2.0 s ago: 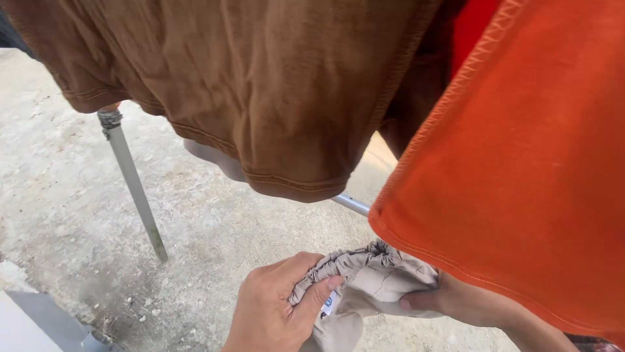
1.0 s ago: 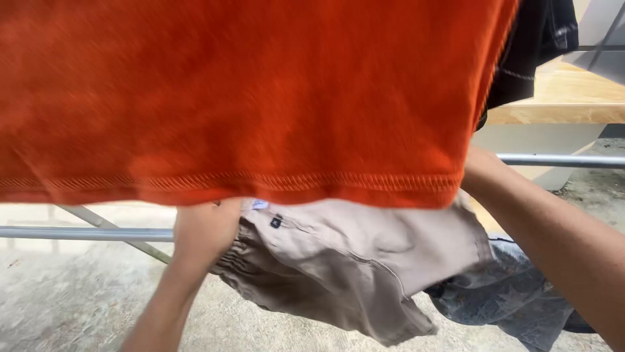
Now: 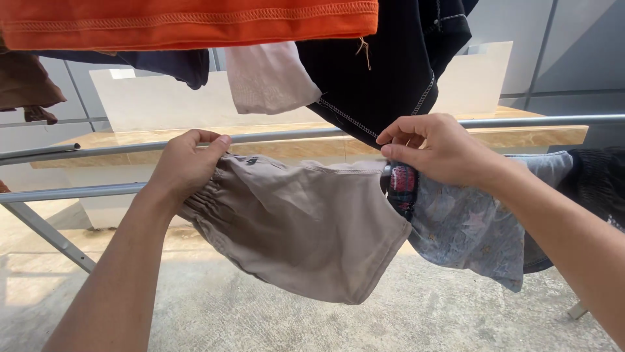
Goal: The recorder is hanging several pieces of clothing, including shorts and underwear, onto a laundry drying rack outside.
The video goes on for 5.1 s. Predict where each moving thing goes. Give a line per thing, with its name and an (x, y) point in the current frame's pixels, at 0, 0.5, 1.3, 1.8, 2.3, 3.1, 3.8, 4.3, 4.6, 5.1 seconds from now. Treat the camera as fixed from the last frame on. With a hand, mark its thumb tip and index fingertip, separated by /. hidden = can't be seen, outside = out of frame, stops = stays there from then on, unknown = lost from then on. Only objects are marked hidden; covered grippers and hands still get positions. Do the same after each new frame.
beige shorts: (303, 225) (304, 220) (315, 224) (310, 222) (318, 205) (302, 200) (301, 201) (302, 214) (297, 208) (302, 203)
left hand: (222, 134)/(218, 139) (222, 163)/(230, 149) (227, 178)/(236, 168) (227, 200)/(231, 174) (239, 211)/(192, 202) (234, 197)/(241, 193) (226, 195)/(230, 197) (211, 194)/(219, 194) (213, 191)/(219, 194) (220, 182)/(213, 188)
right hand: (387, 147)/(386, 141) (380, 178)/(372, 172) (384, 158)/(376, 160) (369, 189)/(375, 176) (367, 235)/(384, 227) (354, 219)/(368, 199) (367, 175)/(365, 179) (378, 192)/(389, 200) (374, 195)/(384, 202) (356, 238)/(357, 229)

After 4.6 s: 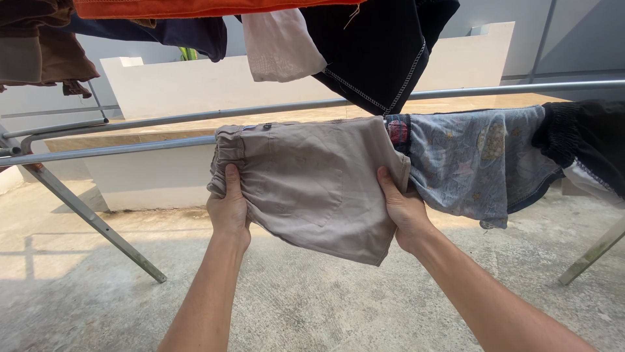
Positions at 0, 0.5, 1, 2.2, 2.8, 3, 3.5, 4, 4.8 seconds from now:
beige shorts: (311, 186) (316, 181) (316, 179) (304, 168) (299, 173) (306, 175) (308, 172) (307, 174) (314, 174)
left hand: (234, 169)/(238, 173) (241, 160)/(233, 167) (223, 145)/(223, 163) (205, 166)/(247, 151) (213, 174)/(257, 169) (234, 180)/(253, 180) (242, 180)/(253, 182) (237, 183)/(252, 186) (252, 187)/(262, 190)
right hand: (383, 173)/(392, 183) (365, 212)/(366, 207) (373, 204)/(376, 207) (373, 216)/(370, 204) (363, 167)/(361, 165) (376, 167)/(373, 167) (384, 168)/(380, 174) (398, 157)/(379, 163) (397, 159)/(400, 158)

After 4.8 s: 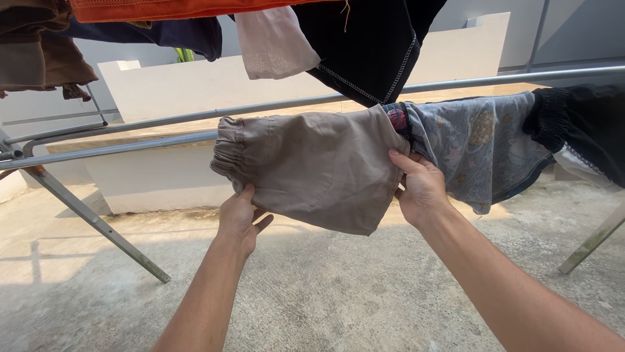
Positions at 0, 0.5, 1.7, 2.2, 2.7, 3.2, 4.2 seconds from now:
left hand: (250, 183)/(260, 187) (268, 191)/(260, 192) (274, 195)/(289, 205) (237, 173)/(241, 182) (241, 180)/(245, 192) (243, 182)/(247, 195) (242, 191)/(229, 184)
right hand: (392, 151)/(395, 149) (366, 175)/(370, 179) (349, 208)/(356, 211) (353, 222)/(357, 231) (350, 226)/(357, 240) (352, 224)/(358, 239) (346, 247)/(366, 261)

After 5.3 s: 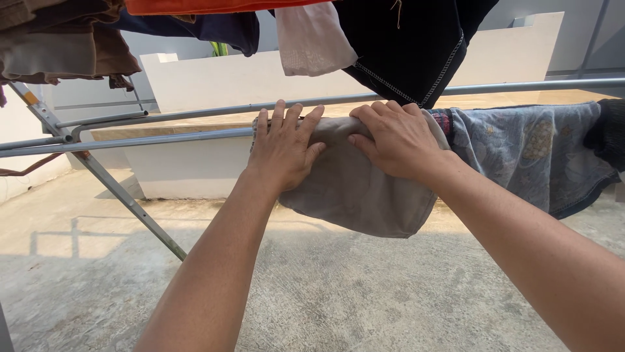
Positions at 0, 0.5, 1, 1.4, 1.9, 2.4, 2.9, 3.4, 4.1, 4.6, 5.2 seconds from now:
beige shorts: (344, 178) (389, 162) (389, 162) (389, 162) hidden hidden hidden hidden hidden hidden hidden
left hand: (323, 147)/(317, 113) (251, 187)/(241, 138) (84, 295)/(50, 237) outside unknown
right hand: (348, 139)/(356, 119) (284, 179)/(282, 132) (109, 298)/(106, 225) outside unknown

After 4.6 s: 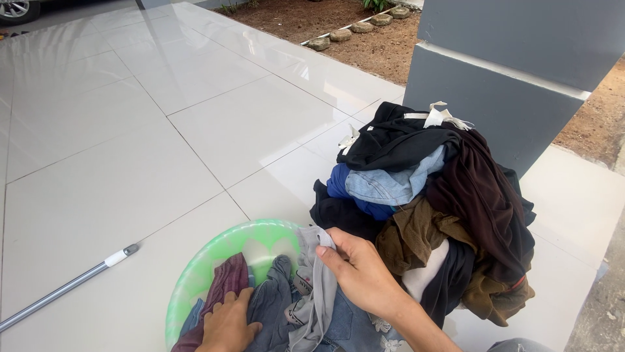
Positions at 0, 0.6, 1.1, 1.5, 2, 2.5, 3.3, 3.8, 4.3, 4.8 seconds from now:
green plastic laundry basin: (256, 293) (256, 291) (234, 266) (349, 180) outside outside outside outside outside outside
light gray underwear: (314, 288) (301, 304) (298, 302) (528, 188) outside outside outside outside outside outside
left hand: (260, 330)/(248, 288) (191, 311)/(170, 284) (145, 294)/(133, 276) (246, 162)/(242, 150) (545, 150)/(533, 133) outside outside outside outside outside
right hand: (317, 248)/(312, 253) (316, 336)/(295, 322) (309, 340)/(312, 332) (510, 242)/(505, 234) outside outside outside outside outside outside

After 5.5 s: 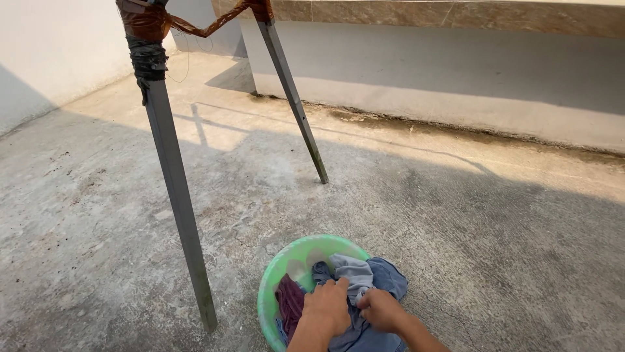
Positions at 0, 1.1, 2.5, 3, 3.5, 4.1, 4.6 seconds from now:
light gray underwear: (353, 277) (333, 292) (339, 288) (345, 291) (328, 296) (320, 290) (315, 266)
left hand: (342, 314)/(342, 286) (331, 246)/(337, 246) (293, 213)/(317, 226) (317, 228)/(318, 250) (312, 222)/(323, 234) (298, 219)/(313, 217) (320, 203)/(292, 184)
right hand: (367, 317)/(361, 311) (337, 253)/(331, 226) (338, 218)/(345, 225) (358, 221)/(346, 214) (366, 225)/(362, 217) (343, 219)/(335, 230) (340, 192)/(336, 203)

